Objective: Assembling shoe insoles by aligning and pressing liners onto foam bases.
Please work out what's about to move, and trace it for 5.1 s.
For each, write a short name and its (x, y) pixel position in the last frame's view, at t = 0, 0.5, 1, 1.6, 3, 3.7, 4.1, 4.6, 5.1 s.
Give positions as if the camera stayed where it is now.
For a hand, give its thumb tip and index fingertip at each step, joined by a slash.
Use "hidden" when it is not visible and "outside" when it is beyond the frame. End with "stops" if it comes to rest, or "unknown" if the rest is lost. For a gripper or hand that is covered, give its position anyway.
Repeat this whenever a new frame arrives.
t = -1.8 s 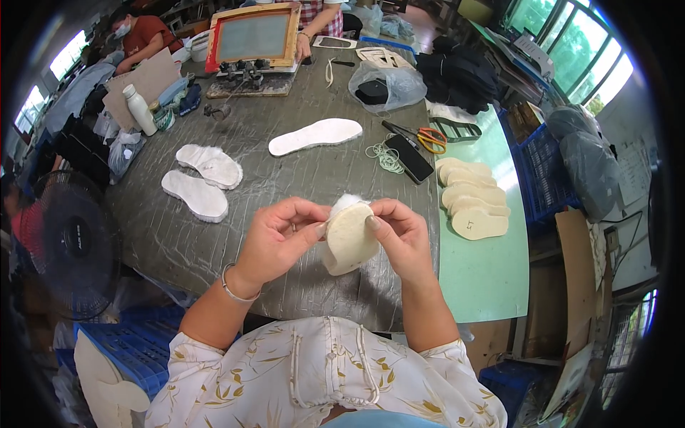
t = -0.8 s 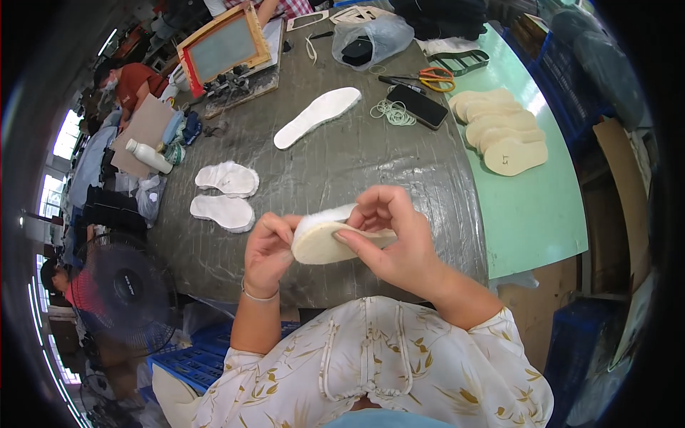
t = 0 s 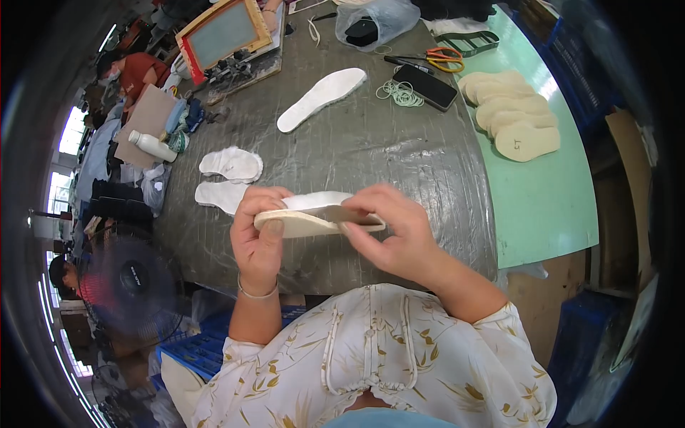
cream foam insole with white fur liner: (319, 217) (312, 219) (313, 223) (318, 226) (380, 236) (380, 250) (380, 251) stops
left hand: (276, 225)/(279, 210) (263, 191)/(278, 184) (261, 188)/(274, 177) (267, 173)/(279, 165) (359, 266)/(356, 253) (359, 262)/(358, 258) stops
right hand: (349, 226)/(349, 208) (332, 212)/(324, 201) (324, 220)/(320, 212) (323, 218)/(317, 211) (441, 210)/(436, 202) (438, 238)/(437, 221) (408, 254)/(406, 242) (396, 257)/(393, 245) (390, 260)/(386, 245)

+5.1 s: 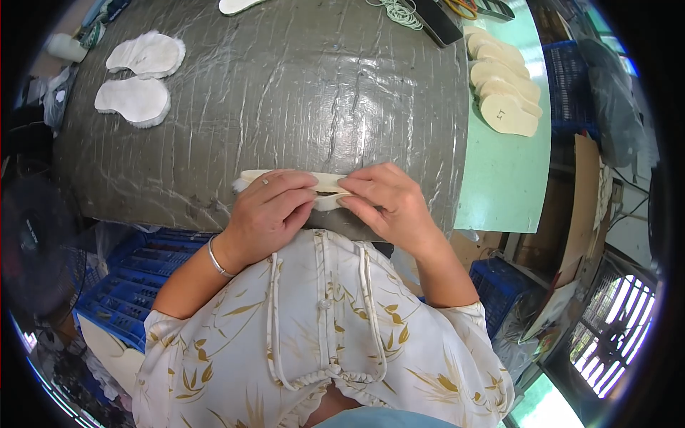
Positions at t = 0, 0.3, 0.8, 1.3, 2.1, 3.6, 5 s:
cream foam insole with white fur liner: (327, 189) (325, 187) (320, 187) (312, 186) (309, 186) (297, 182) (297, 112)
left hand: (309, 202)/(310, 196) (310, 203)/(311, 195) (304, 209)/(303, 194) (290, 189)/(291, 175) (292, 188)/(295, 176) (259, 182)/(265, 158) (261, 146)/(250, 104)
right hand: (346, 204)/(344, 184) (338, 200)/(340, 186) (335, 198)/(331, 186) (326, 197)/(325, 180) (323, 193)/(323, 185) (315, 190)/(312, 176) (367, 113)/(361, 87)

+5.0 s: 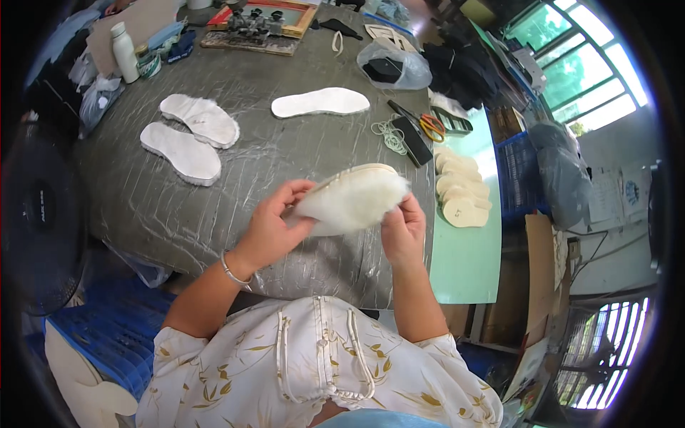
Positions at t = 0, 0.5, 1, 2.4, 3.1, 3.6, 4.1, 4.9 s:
cream foam insole with white fur liner: (345, 202) (304, 233) (308, 239) (294, 238) (294, 236) (288, 237) (282, 236) (280, 238)
left hand: (315, 220)/(313, 191) (289, 239)/(308, 225) (305, 252)/(311, 225) (274, 244)/(271, 235) (275, 236)/(275, 233) (278, 240)/(277, 232) (255, 245)/(259, 235) (256, 229)/(254, 225)
right hand: (385, 207)/(382, 191) (360, 243)/(357, 231) (349, 250)/(351, 232) (329, 244)/(329, 238) (319, 241)/(319, 236) (296, 237)/(298, 235) (295, 240)/(297, 237) (292, 243)/(294, 230)

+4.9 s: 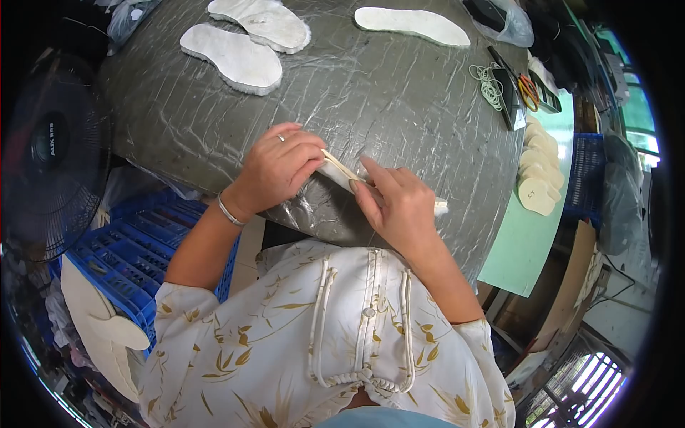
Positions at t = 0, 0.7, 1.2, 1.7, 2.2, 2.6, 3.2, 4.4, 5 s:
cream foam insole with white fur liner: (348, 179) (349, 179) (356, 179) (359, 178) (359, 173) (357, 173) (359, 175) (365, 176) (365, 175)
left hand: (318, 161)/(317, 157) (320, 166)/(322, 159) (299, 161)/(303, 142) (293, 162)/(294, 144) (291, 163)/(289, 155) (299, 162)/(294, 149) (293, 165)/(290, 158) (293, 152)/(291, 147) (296, 155)/(293, 148)
right hand: (361, 188)/(366, 172) (342, 175)/(346, 167) (334, 170)/(335, 153) (324, 166)/(323, 158) (324, 162)/(328, 159) unknown

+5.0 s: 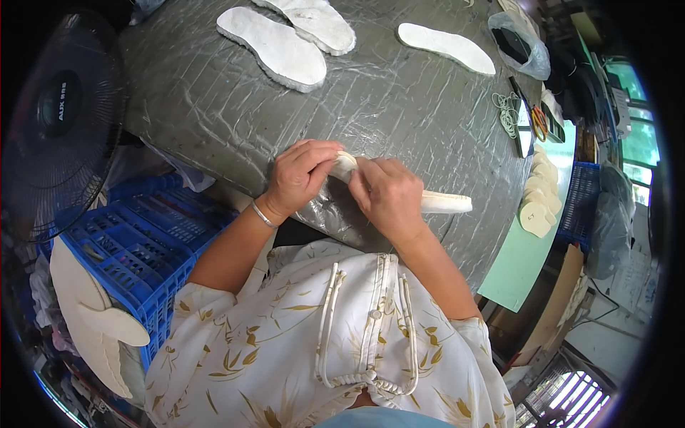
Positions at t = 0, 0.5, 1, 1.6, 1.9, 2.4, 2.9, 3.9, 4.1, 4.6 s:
cream foam insole with white fur liner: (377, 184) (368, 170) (390, 168) (438, 168) (430, 167) (388, 176) (478, 174) (540, 231) stops
white fur insole liner: (273, 48) (273, 48) (273, 48) (273, 48) (273, 48) (273, 48) (273, 48) (266, 46) (299, 82) (392, 174)
left hand: (332, 160)/(334, 153) (354, 169)/(363, 156) (395, 175)/(416, 168) (468, 210)/(480, 165) (446, 196)/(465, 189) (402, 197)/(418, 171) (454, 200)/(488, 193) (282, 94)/(277, 75) (325, 124)/(325, 121) (387, 214)/(401, 196)
right hand: (356, 172)/(363, 172) (398, 185)/(405, 166) (438, 199)/(442, 187) (524, 198)/(518, 184) (515, 213)/(514, 193) (456, 211)/(457, 198) (486, 232)/(484, 211) (520, 233)/(523, 231) (518, 231)/(524, 224) (448, 185)/(439, 186)

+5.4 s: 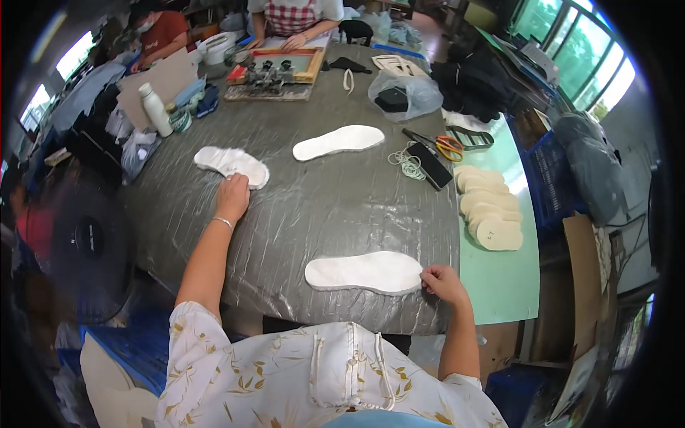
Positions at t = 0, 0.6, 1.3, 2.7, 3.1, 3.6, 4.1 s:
cream foam insole base: hidden hidden (133, 410) (354, 246) (390, 223) (385, 270) (390, 264)
left hand: (247, 187)/(246, 185) (259, 197)/(257, 187) (159, 415)/(142, 415) (326, 250)/(319, 191) (308, 251)/(312, 235) (283, 283)/(278, 275) (278, 276)/(269, 257)
right hand: (424, 275)/(424, 282) (430, 273)/(425, 279) (386, 239)/(379, 235) (393, 245)/(401, 229) (468, 239)/(466, 228) (438, 274)/(437, 268) (418, 278)/(416, 281)

